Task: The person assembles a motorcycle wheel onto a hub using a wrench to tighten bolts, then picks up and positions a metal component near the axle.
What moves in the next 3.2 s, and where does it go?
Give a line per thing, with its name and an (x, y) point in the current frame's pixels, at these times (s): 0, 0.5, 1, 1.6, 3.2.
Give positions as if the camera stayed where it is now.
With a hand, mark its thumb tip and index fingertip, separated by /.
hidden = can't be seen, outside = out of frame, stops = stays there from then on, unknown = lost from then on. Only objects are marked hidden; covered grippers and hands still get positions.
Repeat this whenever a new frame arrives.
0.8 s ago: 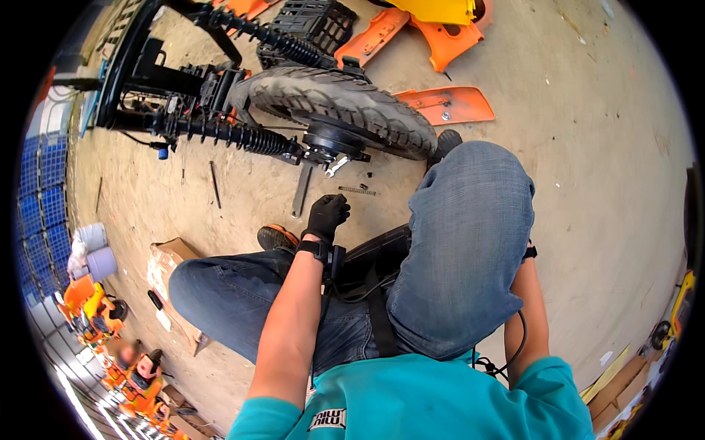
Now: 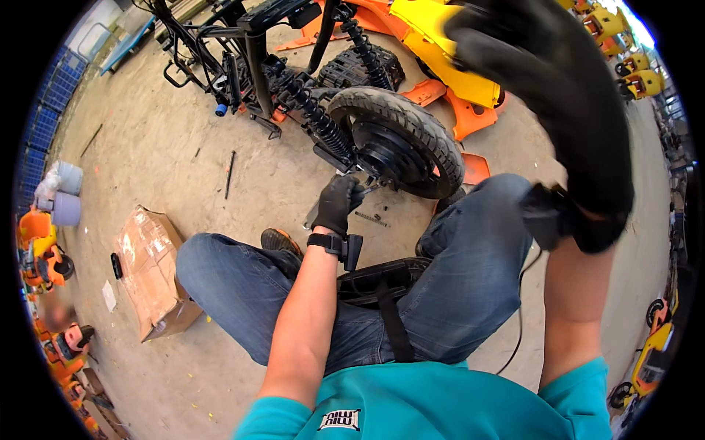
small silver metal axle adjuster: (368, 188) (348, 184) (350, 187) (353, 181) (352, 181)
left hand: (348, 177)/(357, 181) (326, 194)/(338, 204) (333, 196)/(340, 200) (334, 191)/(344, 193) (335, 189)/(344, 193)
right hand: (472, 54)/(459, 19) (338, 191)/(338, 187) (344, 193)/(342, 188) (346, 188)/(343, 186) (350, 183)/(345, 185)

